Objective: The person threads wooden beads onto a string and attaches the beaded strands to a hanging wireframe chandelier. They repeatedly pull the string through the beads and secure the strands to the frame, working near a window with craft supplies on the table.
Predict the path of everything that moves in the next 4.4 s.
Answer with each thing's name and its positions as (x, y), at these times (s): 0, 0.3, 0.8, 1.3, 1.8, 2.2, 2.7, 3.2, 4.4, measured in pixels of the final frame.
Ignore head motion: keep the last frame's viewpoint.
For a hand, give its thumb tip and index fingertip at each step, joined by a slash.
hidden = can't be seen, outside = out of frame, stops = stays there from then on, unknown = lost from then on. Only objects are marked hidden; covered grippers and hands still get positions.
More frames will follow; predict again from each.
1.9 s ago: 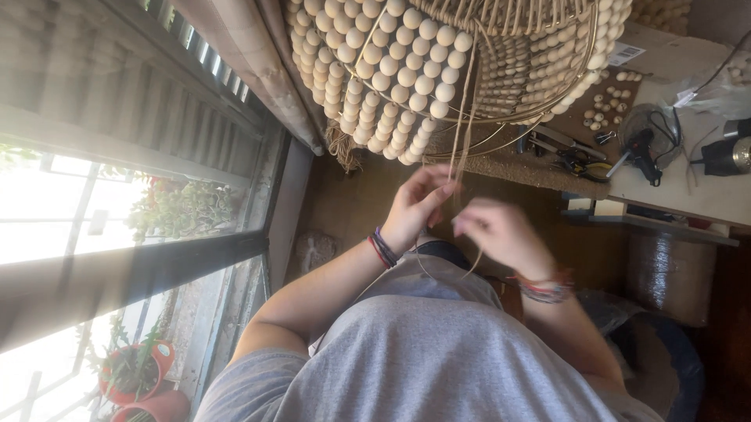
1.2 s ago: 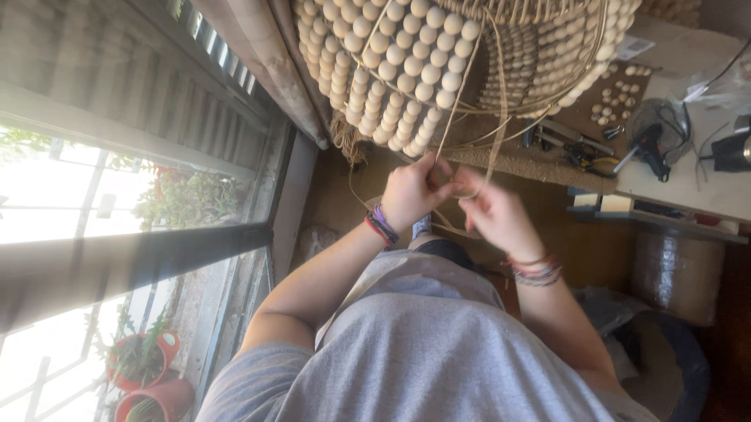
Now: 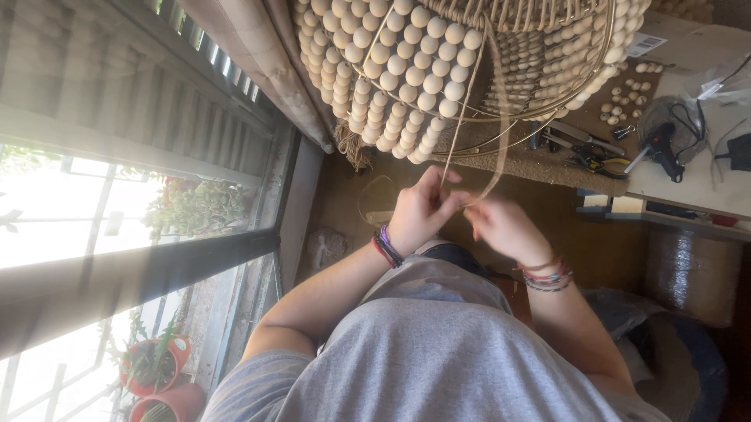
tan twine string: (479, 188) (461, 164) (475, 100) (518, 100) (507, 97) (499, 108) (500, 101) (490, 106) (478, 155)
left hand: (463, 198)/(456, 179) (444, 188)/(445, 143) (447, 179)/(470, 125) outside (484, 23)/outside outside (492, 4)/outside outside (483, 185)/(495, 183)
right hand: (465, 210)/(459, 215) (470, 224)/(469, 233) (478, 71)/(476, 69) (523, 13)/(510, 16) (517, 13)/(504, 32) (519, 51)/(511, 76) (500, 29)/(502, 67) (491, 52)/(511, 90) (474, 248)/(479, 263)

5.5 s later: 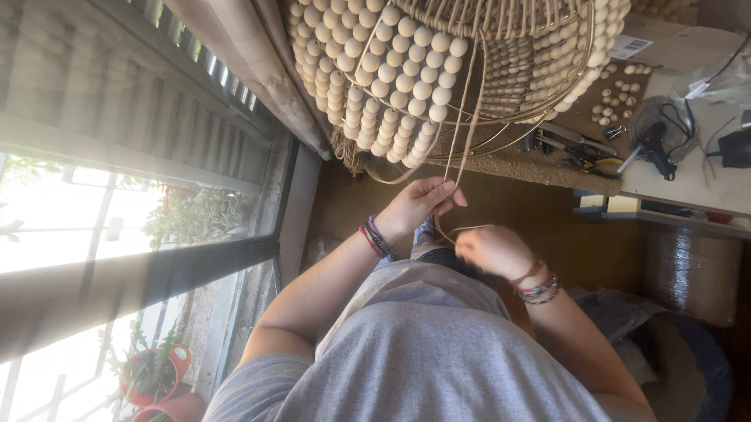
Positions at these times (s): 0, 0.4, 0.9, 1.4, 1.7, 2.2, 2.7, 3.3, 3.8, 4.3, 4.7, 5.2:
tan twine string: (459, 170) (445, 164) (457, 174) (479, 183) (452, 158) (457, 129) (499, 131) (492, 103) (481, 91) (473, 117) (481, 96) (457, 154)
left hand: (450, 184)/(464, 200) (449, 174)/(464, 196) (451, 182)/(458, 198) (449, 191)/(448, 183) (440, 176)/(457, 169) (437, 182)/(448, 150) (465, 98)/(461, 88) (473, 21)/(488, 1) (467, 19)/(490, 0) outside (494, 126)/(493, 141) (448, 197)/(444, 210)
right hand: (461, 250)/(462, 257) (454, 251)/(455, 264) (457, 235)/(460, 236) (457, 212)/(455, 207) (461, 221)/(454, 228) (483, 82)/(478, 75) (477, 54)/(473, 62) (499, 35)/(483, 40) (496, 15)/(482, 13) (472, 74)/(466, 71) (480, 135)/(494, 142) (482, 125)/(486, 123)

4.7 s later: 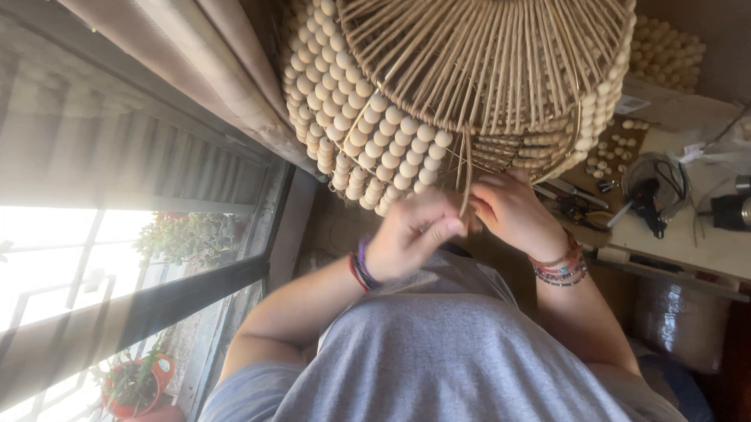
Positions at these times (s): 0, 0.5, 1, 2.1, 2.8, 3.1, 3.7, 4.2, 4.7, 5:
tan twine string: (467, 176) (441, 225) (437, 243) (436, 231) (450, 240) (429, 243) (446, 256) (431, 235) (431, 247) (504, 276)
left hand: (471, 225)/(471, 234) (430, 265)/(426, 275) (434, 264)/(424, 244) (430, 251)/(441, 270) (436, 274)/(419, 267) (434, 258)/(441, 264) (435, 269)/(428, 260) (436, 252)/(440, 264) (422, 243)/(424, 239) (403, 254)/(391, 255)
right hand: (467, 203)/(480, 211) (467, 201)/(471, 199) (432, 316)/(428, 319) (432, 305)/(438, 319) (454, 274)/(434, 251) (441, 303)/(440, 313) (447, 280)/(439, 277) (447, 282)/(444, 286) (495, 277)/(476, 279) (560, 272)/(540, 272)

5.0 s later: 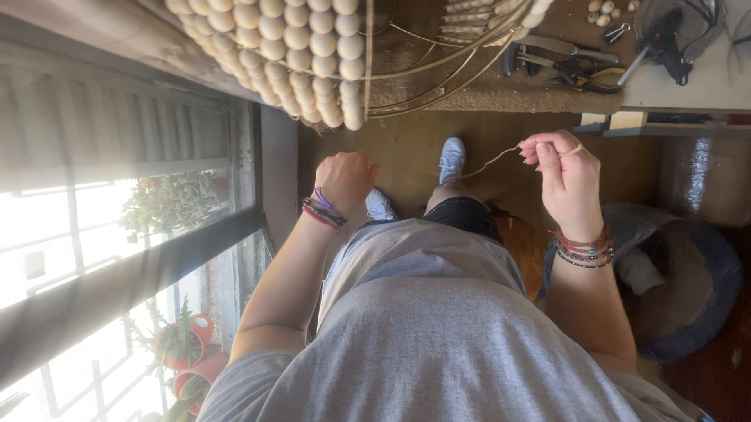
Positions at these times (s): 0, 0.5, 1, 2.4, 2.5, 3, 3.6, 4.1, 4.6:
tan twine string: (487, 164) (567, 88) hidden (623, 4) (612, 10) (557, 11) outside (706, 3) (692, 86)
left hand: (375, 169)/(363, 172) (649, 112)/(667, 99) outside (630, 14)/(632, 8) (617, 14)/(619, 10) outside outside outside outside
right hand: (547, 140)/(524, 148) (590, 122)/(580, 122) (676, 66)/(679, 73) outside outside outside outside outside outside

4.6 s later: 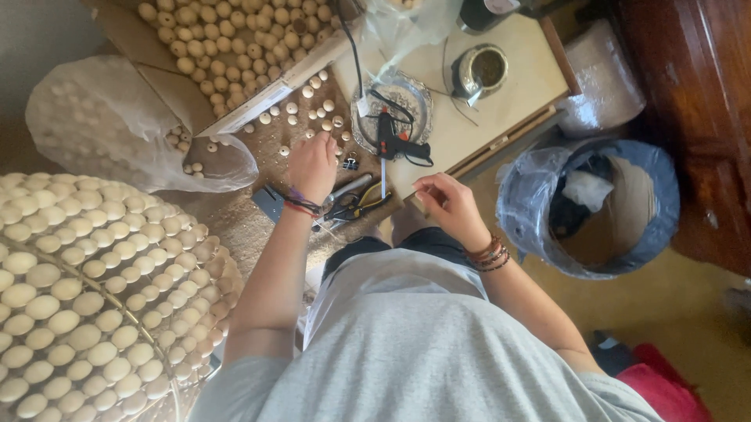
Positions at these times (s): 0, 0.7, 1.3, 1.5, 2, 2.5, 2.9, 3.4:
tan twine string: (405, 197) (333, 222) stops
mate cup with metal straw: (481, 70) (488, 67) (488, 66) (476, 67) (489, 73) (501, 65) stops
black and steel thermos: (493, 12) (493, 12) outside (574, 6) (631, 64) (658, 43) (656, 35) (652, 32)
left hand: (337, 140)/(333, 146) (505, 93)/(491, 34) (526, 78)/(478, 34) (514, 76)/(461, 41) (512, 85)/(472, 49) (526, 77)/(486, 37) (519, 82)/(482, 39) (517, 78)/(480, 39)
right hand: (420, 194)/(416, 187) (614, 26)/(614, 16) outside (643, 5)/outside (650, 80)/(707, 73) (662, 60)/(720, 48) (657, 56)/(720, 37) (656, 52)/(716, 35)

